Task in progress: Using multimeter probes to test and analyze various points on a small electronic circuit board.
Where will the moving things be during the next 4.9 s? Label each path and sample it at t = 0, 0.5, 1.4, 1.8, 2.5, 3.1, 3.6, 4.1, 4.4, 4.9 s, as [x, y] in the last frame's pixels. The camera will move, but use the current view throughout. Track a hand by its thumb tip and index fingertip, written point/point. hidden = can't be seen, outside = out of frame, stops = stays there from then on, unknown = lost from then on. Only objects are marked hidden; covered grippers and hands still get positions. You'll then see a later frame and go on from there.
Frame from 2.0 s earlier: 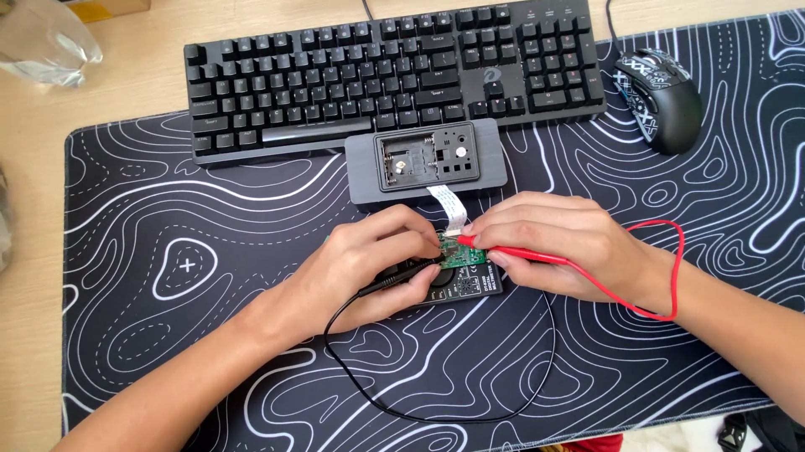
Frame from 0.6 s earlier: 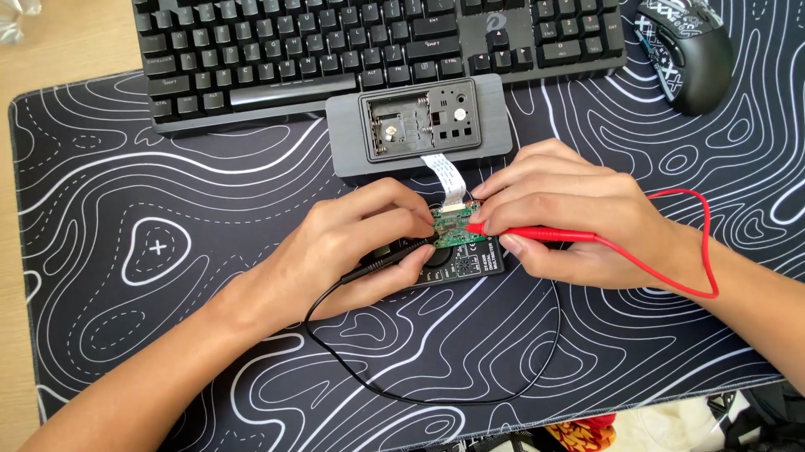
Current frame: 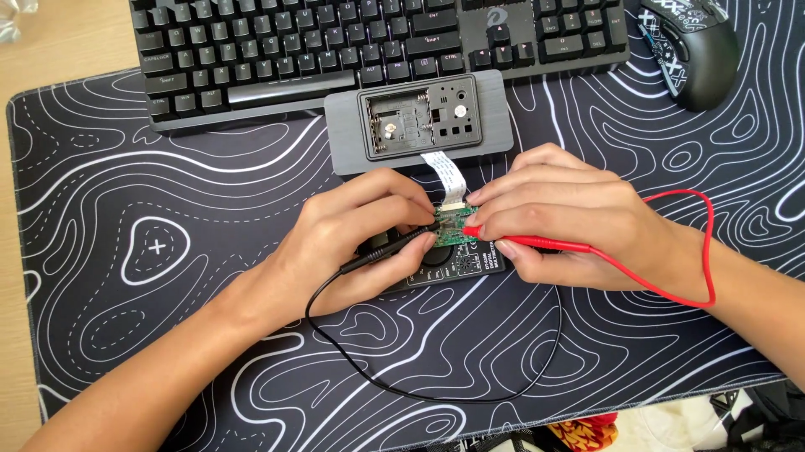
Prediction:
red multimeter probe: [526, 240] [525, 241] [526, 238] [527, 237] [526, 235] [523, 232] [524, 233] [530, 219] [524, 224] [519, 221]
black multimeter probe: [387, 249] [403, 247] [393, 242] [386, 238] [376, 237] [360, 221] [377, 236] [380, 246] [378, 250] [391, 253]
left hand: [431, 239]/[433, 227] [443, 237]/[446, 220] [436, 229]/[431, 222] [428, 229]/[427, 218] [417, 228]/[418, 218] [408, 226]/[407, 224] [422, 236]/[426, 223] [425, 239]/[425, 229] [429, 247]/[425, 239] [436, 248]/[436, 234]
right hand: [492, 244]/[484, 240] [491, 243]/[484, 239] [492, 242]/[485, 238] [491, 241]/[486, 234] [492, 241]/[484, 235] [493, 239]/[484, 232] [492, 241]/[483, 232] [502, 232]/[486, 221] [498, 235]/[480, 222] [493, 232]/[477, 218]

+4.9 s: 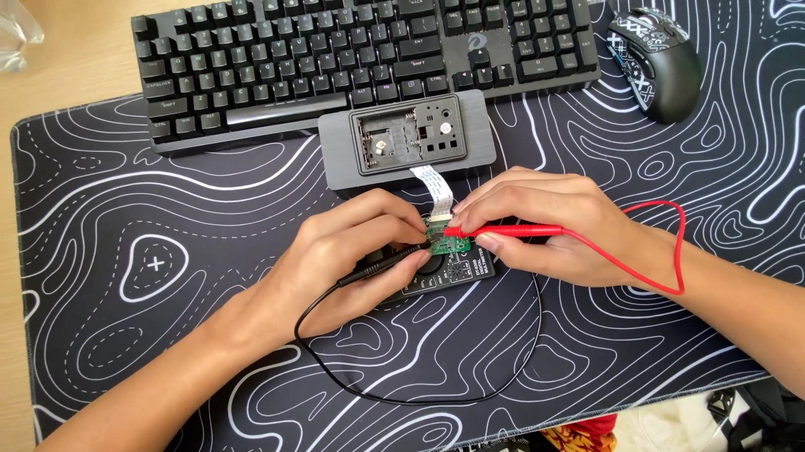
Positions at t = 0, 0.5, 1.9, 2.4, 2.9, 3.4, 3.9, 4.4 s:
red multimeter probe: [503, 231] [505, 230] [511, 229] [516, 224] [524, 220] [523, 221] [524, 234] [529, 233]
right hand: [479, 242]/[463, 229] [477, 243]/[463, 230] [484, 240]/[470, 231] [489, 236]/[475, 230] [496, 233]/[485, 230] [496, 233]/[482, 228] [499, 245]/[490, 238] [504, 240]/[506, 240]

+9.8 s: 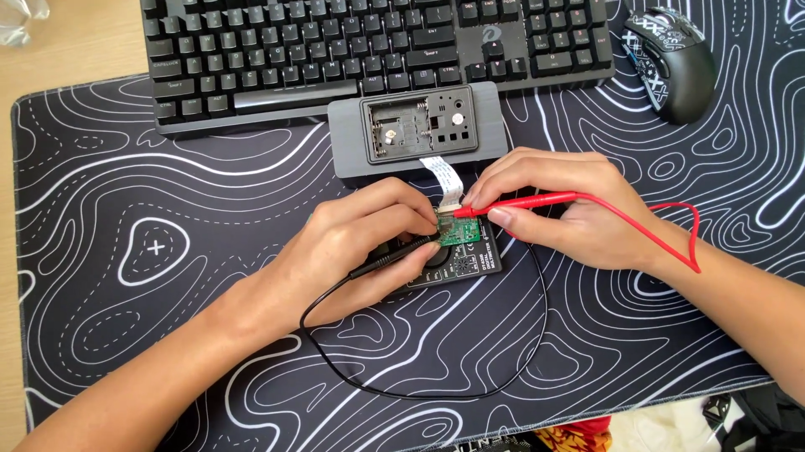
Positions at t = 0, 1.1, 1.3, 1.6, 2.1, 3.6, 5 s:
red multimeter probe: [516, 203] [521, 227] [527, 226] [516, 231] [498, 241] [543, 217] [521, 213]
right hand: [492, 217]/[473, 208] [494, 228]/[483, 222] [497, 225]/[488, 221] [487, 236]/[480, 224] [481, 246]/[485, 234] [507, 223]/[502, 216] [494, 223]/[482, 207]

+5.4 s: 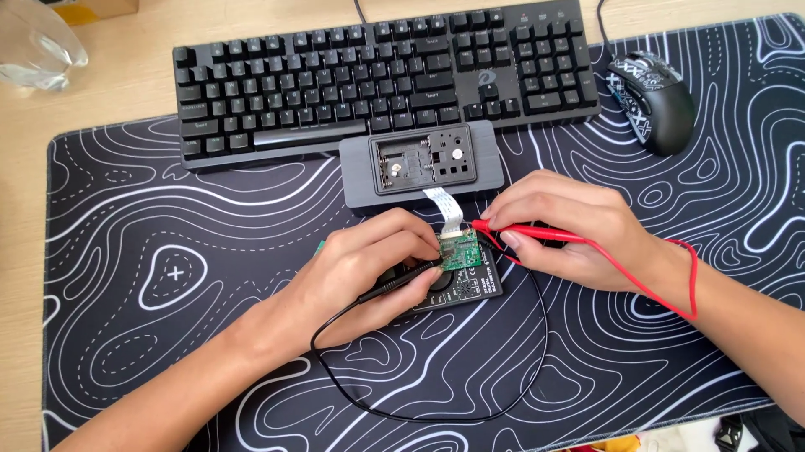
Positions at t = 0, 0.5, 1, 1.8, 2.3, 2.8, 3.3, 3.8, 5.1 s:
red multimeter probe: [527, 231] [513, 250] [517, 247] [514, 251] [525, 245] [521, 246] [510, 254] [520, 244] [528, 244]
right hand: [503, 240]/[493, 228] [488, 260]/[475, 244] [492, 252]/[483, 243] [490, 260]/[475, 243] [498, 250]/[488, 242] [494, 256]/[477, 238] [487, 262]/[470, 244] [495, 250]/[476, 237] [499, 255]/[480, 241]

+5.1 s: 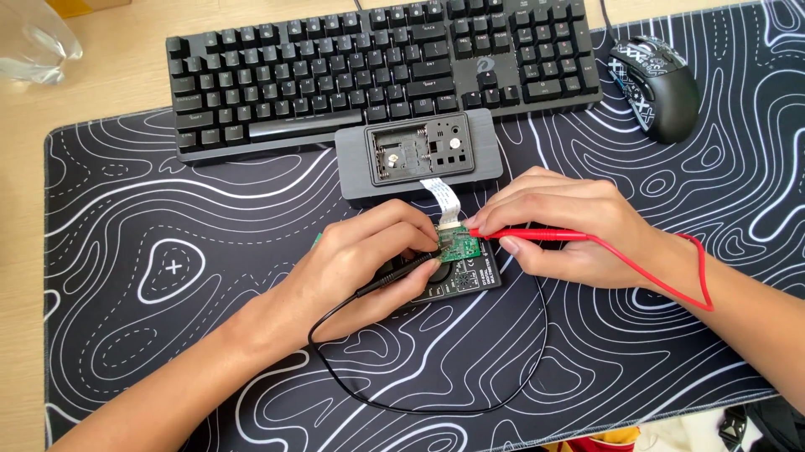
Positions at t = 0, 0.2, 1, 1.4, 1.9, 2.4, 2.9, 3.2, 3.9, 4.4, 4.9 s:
red multimeter probe: [528, 234] [526, 235] [519, 234] [509, 232] [511, 230] [522, 225] [526, 222] [527, 219] [531, 219] [529, 221] [526, 236]
right hand: [498, 245]/[479, 231] [497, 245]/[477, 232] [491, 246]/[474, 231] [484, 244]/[465, 229] [489, 243]/[468, 230] [496, 237]/[479, 228] [500, 231]/[484, 227] [503, 224]/[490, 215] [503, 226]/[493, 219] [500, 232]/[485, 221] [495, 245]/[483, 224]

